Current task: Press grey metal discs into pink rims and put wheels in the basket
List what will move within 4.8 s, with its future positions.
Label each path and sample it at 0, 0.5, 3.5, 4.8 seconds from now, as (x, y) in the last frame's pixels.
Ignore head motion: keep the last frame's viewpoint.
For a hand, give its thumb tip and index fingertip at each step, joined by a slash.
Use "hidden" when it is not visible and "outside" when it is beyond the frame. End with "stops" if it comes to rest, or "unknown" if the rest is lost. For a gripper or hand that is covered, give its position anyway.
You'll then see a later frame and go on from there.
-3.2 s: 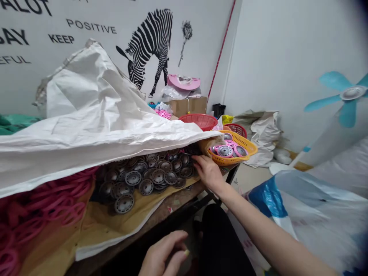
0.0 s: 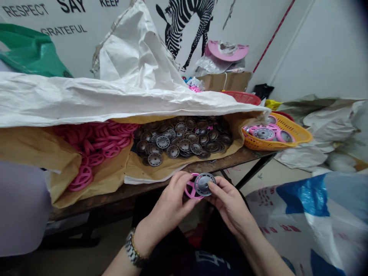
grey metal disc: (204, 184) (212, 187) hidden hidden
left hand: (198, 198)/(197, 177) (188, 190)/(194, 190) unknown

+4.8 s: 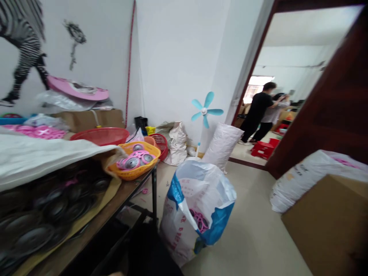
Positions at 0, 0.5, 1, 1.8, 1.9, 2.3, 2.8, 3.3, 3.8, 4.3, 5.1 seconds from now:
grey metal disc: hidden outside (137, 160) hidden hidden hidden hidden hidden hidden hidden hidden
pink plastic rim: hidden outside (137, 160) hidden hidden hidden hidden hidden hidden hidden hidden
grey metal disc: hidden hidden hidden hidden hidden (41, 249) outside outside outside outside outside

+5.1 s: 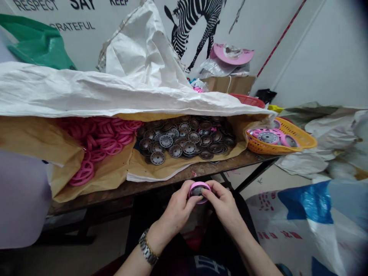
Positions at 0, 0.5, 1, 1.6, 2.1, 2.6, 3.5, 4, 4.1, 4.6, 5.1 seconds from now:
grey metal disc: (199, 193) (229, 179) hidden hidden hidden hidden hidden hidden hidden hidden hidden
pink plastic rim: (199, 190) (229, 178) hidden hidden hidden hidden hidden hidden hidden hidden hidden
grey metal disc: hidden hidden hidden (188, 149) (189, 149) (196, 152) (187, 174) (189, 184) (189, 186) (194, 194) (202, 190)
pink plastic rim: hidden hidden hidden hidden hidden hidden (177, 174) (188, 184) (190, 184) (194, 189) (202, 189)
left hand: (199, 194)/(201, 192) (203, 199)/(201, 180) (147, 166)/(147, 155) (112, 151)/(112, 148) (116, 148)/(114, 146) (113, 147)/(115, 149) (174, 185)/(179, 177) (188, 188)/(191, 180) (189, 188)/(192, 182) (192, 187)/(194, 194) (200, 194)/(200, 182)
right hand: (201, 190)/(200, 192) (231, 176)/(229, 174) unknown

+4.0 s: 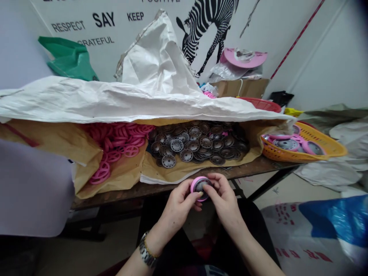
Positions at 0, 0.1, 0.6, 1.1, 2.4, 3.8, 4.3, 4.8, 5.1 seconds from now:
grey metal disc: (201, 188) (202, 190) (207, 199) (215, 195) hidden hidden hidden hidden hidden
pink plastic rim: (200, 188) (202, 188) (207, 193) (215, 194) hidden hidden hidden hidden hidden
grey metal disc: hidden hidden hidden hidden hidden (226, 181) (222, 193) (210, 195) (206, 202)
pink plastic rim: hidden hidden hidden hidden hidden hidden hidden (193, 195) (205, 198)
left hand: (201, 192)/(203, 184) (202, 193)/(205, 187) (205, 191)/(206, 199) (213, 199)/(212, 187) (206, 198)/(211, 192) unknown
right hand: (204, 183)/(207, 178) (203, 186)/(203, 180) (208, 193)/(206, 196) (218, 196)/(212, 193) (225, 149)/(223, 145) (227, 180)/(227, 182) (225, 192)/(223, 193) (212, 193)/(209, 191) (209, 198)/(207, 186)

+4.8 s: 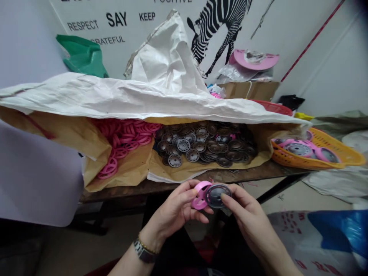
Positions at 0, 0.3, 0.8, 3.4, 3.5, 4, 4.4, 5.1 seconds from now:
grey metal disc: (219, 196) (214, 203) (218, 207) hidden hidden hidden hidden hidden
pink plastic rim: (201, 195) (212, 199) (218, 201) hidden hidden hidden hidden hidden
grey metal disc: hidden hidden hidden hidden hidden (209, 142) (205, 166) (205, 182)
pink plastic rim: hidden hidden hidden (158, 133) (161, 136) (176, 158) (190, 168) (201, 184)
left hand: (198, 190)/(204, 186) (209, 196)/(213, 195) (217, 201)/(217, 207) (158, 136)/(161, 134) unknown
right hand: (222, 194)/(217, 192) (218, 199)/(214, 187) (221, 202)/(219, 203) (212, 154)/(209, 153) (204, 148)/(204, 147) (203, 140)/(207, 143) (206, 161)/(206, 165) (205, 181)/(205, 173)

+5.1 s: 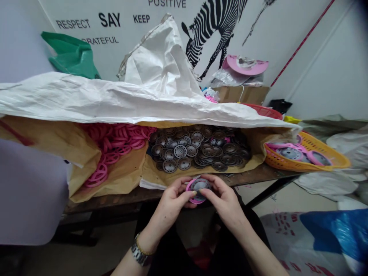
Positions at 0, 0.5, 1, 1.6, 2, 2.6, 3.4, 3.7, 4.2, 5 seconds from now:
grey metal disc: (201, 189) (201, 198) (207, 197) (290, 162) hidden hidden hidden hidden hidden hidden
pink plastic rim: (196, 191) (201, 193) (207, 196) (290, 162) hidden hidden hidden hidden hidden hidden
grey metal disc: hidden hidden hidden hidden hidden hidden hidden (216, 150) (205, 168) (199, 187)
pink plastic rim: hidden hidden hidden hidden hidden hidden hidden hidden (164, 162) (194, 190)
left hand: (197, 191)/(195, 181) (200, 193)/(204, 192) (208, 199)/(210, 193) (212, 204)/(212, 187) (193, 196)/(197, 186) (188, 183)/(193, 177) (134, 147)/(134, 146) (133, 146)/(135, 145) (154, 171)/(162, 168) (197, 195)/(195, 184)
right hand: (201, 188)/(200, 179) (202, 198)/(202, 195) (208, 197)/(208, 198) (295, 160)/(293, 156) (311, 130)/(316, 130) (212, 156)/(210, 149) (217, 150)/(214, 148) (221, 153)/(222, 152) (212, 165)/(211, 170) (205, 185)/(207, 190)

